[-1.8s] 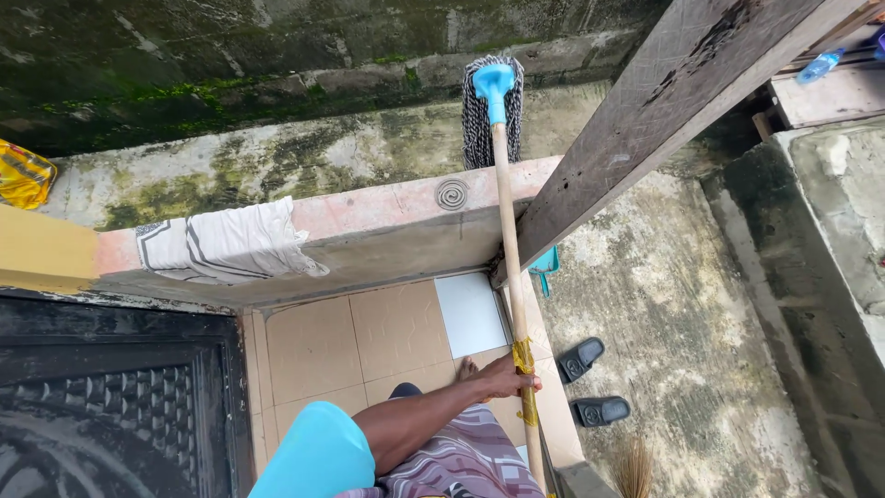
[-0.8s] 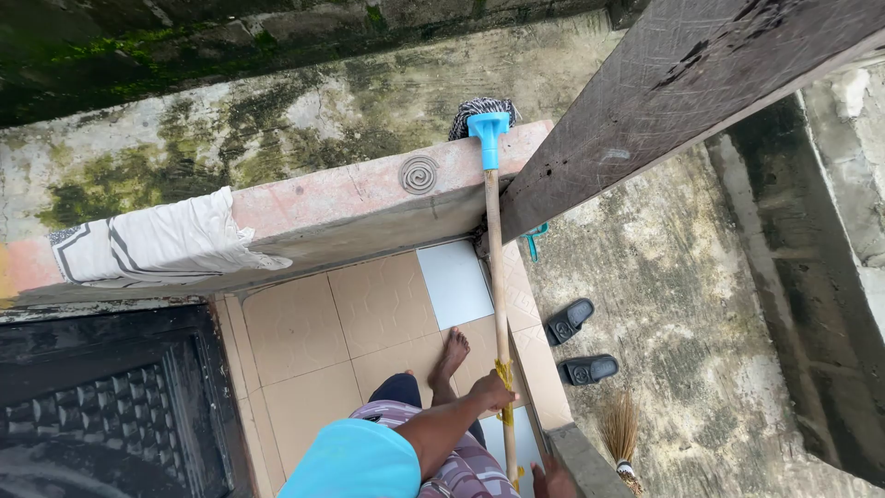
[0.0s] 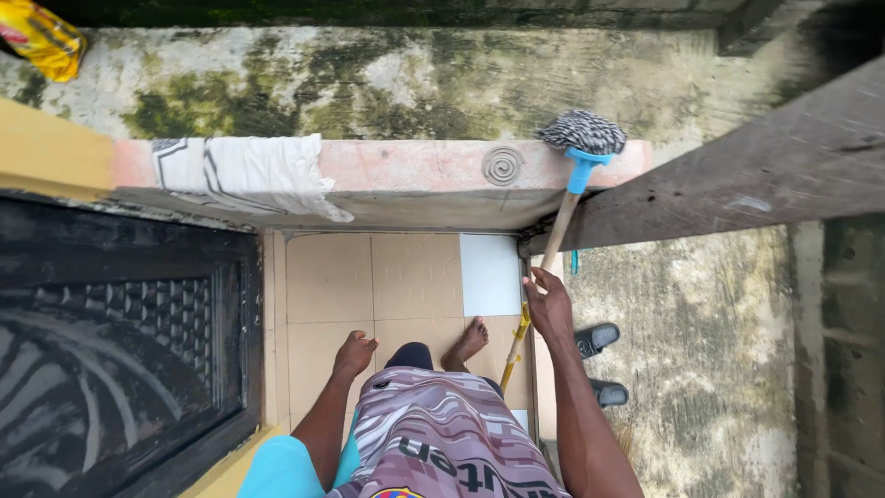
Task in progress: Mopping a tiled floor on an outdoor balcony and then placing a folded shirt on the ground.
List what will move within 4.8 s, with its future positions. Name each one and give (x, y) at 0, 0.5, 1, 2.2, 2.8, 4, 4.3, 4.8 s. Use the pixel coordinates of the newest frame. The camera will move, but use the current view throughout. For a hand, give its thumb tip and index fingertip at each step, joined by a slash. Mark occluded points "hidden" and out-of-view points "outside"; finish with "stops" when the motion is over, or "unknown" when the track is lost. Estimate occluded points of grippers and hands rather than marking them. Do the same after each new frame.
mop with wooden handle and blue head: (553, 246) (516, 120) stops
white printed T-shirt: (249, 176) (249, 176) (249, 176) (179, 131) outside outside outside outside
left hand: (380, 338)/(362, 331) (326, 365)/(312, 366) (261, 313)/(262, 314) (119, 90)/(120, 84) outside outside (56, 4)/outside (82, 14)/(84, 15)
right hand: (525, 278)/(536, 269) (408, 313)/(417, 301) (286, 236)/(301, 228) (126, 112)/(95, 88) outside outside outside outside

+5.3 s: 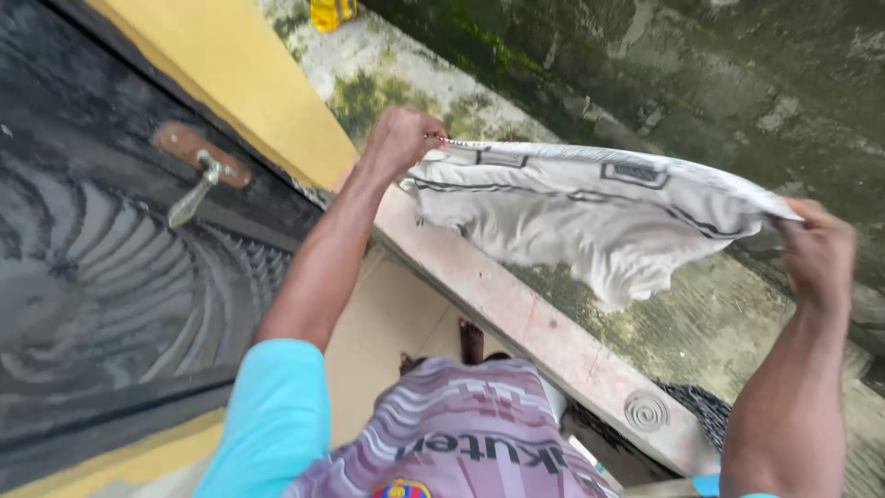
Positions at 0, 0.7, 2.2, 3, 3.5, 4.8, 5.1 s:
white printed T-shirt: (588, 210) (588, 196) (234, 414) (315, 409) (295, 385) (315, 402) (315, 402)
left hand: (441, 135)/(441, 127) (413, 132)/(411, 127) outside outside/(239, 494) (229, 474)/(231, 469) outside outside
right hand: (779, 226)/(773, 214) (767, 206)/(765, 196) (374, 233)/(366, 230) (389, 316)/(389, 311) (368, 300)/(365, 298) (475, 392)/(476, 389) (482, 413)/(483, 410)

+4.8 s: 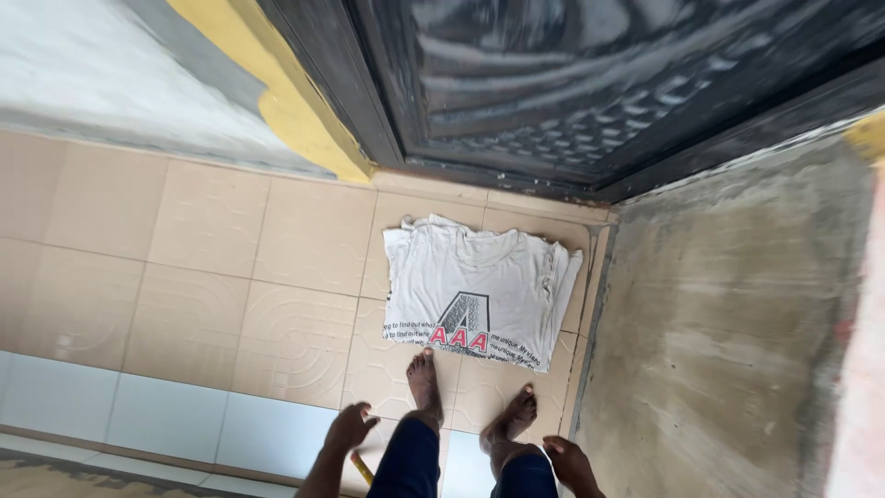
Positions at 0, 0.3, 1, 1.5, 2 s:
left hand: (383, 417)/(371, 403) (371, 459)/(361, 441) (355, 415)/(343, 407) (432, 402)/(430, 385) (394, 340)/(387, 339)
right hand: (546, 442)/(545, 438) outside (609, 474)/(603, 463) (655, 347)/(645, 343) (638, 246)/(622, 238)

